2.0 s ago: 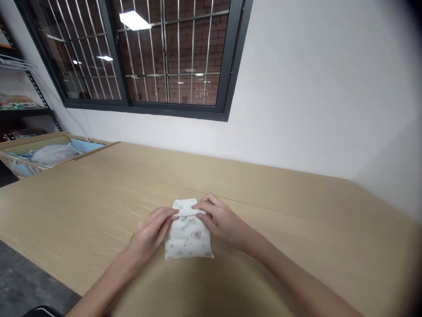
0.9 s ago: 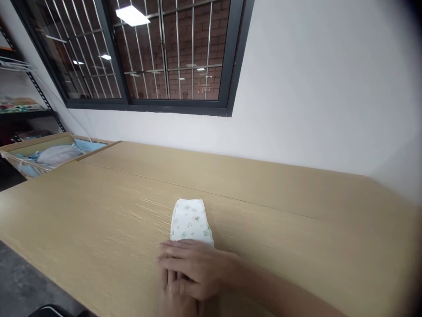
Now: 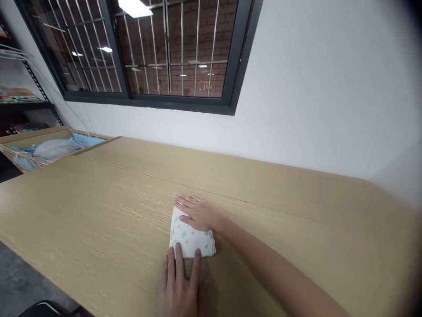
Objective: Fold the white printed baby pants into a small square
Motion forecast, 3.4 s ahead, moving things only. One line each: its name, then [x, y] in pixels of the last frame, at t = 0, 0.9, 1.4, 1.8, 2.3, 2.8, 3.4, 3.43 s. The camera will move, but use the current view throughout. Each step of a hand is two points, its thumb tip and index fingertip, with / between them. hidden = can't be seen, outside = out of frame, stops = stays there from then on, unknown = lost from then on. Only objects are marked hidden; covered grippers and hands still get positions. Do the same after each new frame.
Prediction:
white printed baby pants: [191, 231] [191, 218] [190, 210] [194, 209] [189, 208] stops
left hand: [194, 276]/[198, 251] [179, 235]/[177, 232] [178, 205]/[174, 209] [190, 202]/[183, 192] [205, 230]/[197, 202] [201, 230]/[185, 200] [195, 226]/[186, 198] [195, 227]/[186, 199]
right hand: [180, 218]/[173, 204] [205, 230]/[200, 229] [201, 202]/[203, 203] [202, 203]/[205, 200] [196, 206]/[194, 193] [193, 214]/[192, 198] [193, 221]/[193, 202] [193, 222]/[193, 202]

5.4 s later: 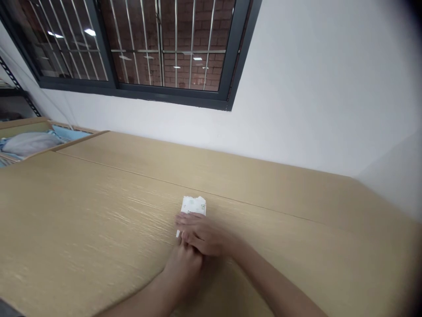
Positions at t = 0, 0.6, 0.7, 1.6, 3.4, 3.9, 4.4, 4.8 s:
white printed baby pants: [192, 215] [190, 217] [191, 217] [195, 218] hidden hidden outside [200, 258]
right hand: [181, 238]/[168, 232] [198, 211]/[191, 196] [198, 210]/[193, 195] [201, 208]/[199, 205] unknown

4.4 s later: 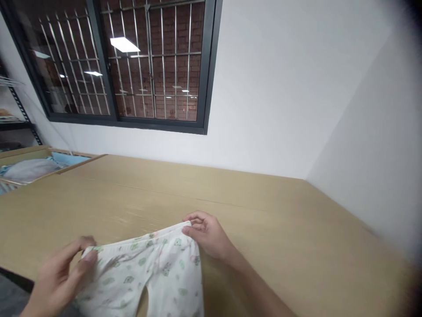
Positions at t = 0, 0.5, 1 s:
white printed baby pants: [146, 273] [183, 243] [183, 238]
left hand: [92, 247]/[90, 257] [164, 199]/[161, 205] [170, 194]/[168, 195]
right hand: [182, 227]/[183, 221] [204, 201]/[202, 201] [202, 195]/[200, 196]

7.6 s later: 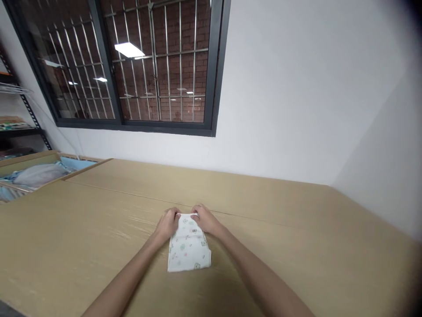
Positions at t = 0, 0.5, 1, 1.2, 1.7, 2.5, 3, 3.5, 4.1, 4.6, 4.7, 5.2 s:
white printed baby pants: [188, 244] [189, 240] [188, 245] [188, 246] [188, 242] [185, 225] [186, 220] [186, 222] [186, 224] [188, 220] [188, 218] [191, 231]
right hand: [194, 215]/[191, 216] [165, 299]/[149, 276] [176, 245]/[168, 231] [178, 233]/[171, 219] [198, 233]/[193, 227] [197, 217]/[196, 221] [190, 219]/[188, 211] [186, 231]/[184, 214] [190, 234]/[188, 215] [199, 220]/[194, 216] [199, 213]/[197, 210] [203, 205]/[204, 199]

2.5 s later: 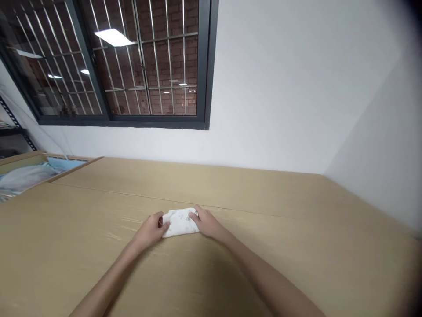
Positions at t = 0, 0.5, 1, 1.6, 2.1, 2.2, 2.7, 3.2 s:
left hand: [169, 221]/[165, 226] [181, 220]/[174, 203] [184, 233]/[178, 212] [183, 235]/[176, 216] [170, 223]/[175, 218] [171, 220]/[172, 217] [179, 234]/[180, 225] [194, 266]/[194, 246]
right hand: [191, 213]/[192, 217] [184, 216]/[182, 207] [181, 227]/[179, 211] [185, 231]/[183, 212] [194, 216]/[189, 212] [193, 210]/[191, 206] [198, 201]/[199, 195] [179, 237]/[170, 228]

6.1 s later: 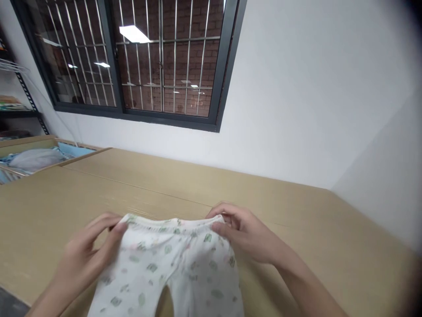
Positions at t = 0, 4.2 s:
white printed baby pants: [170, 271] [179, 253]
right hand: [211, 221]/[208, 221] [184, 253]/[179, 251]

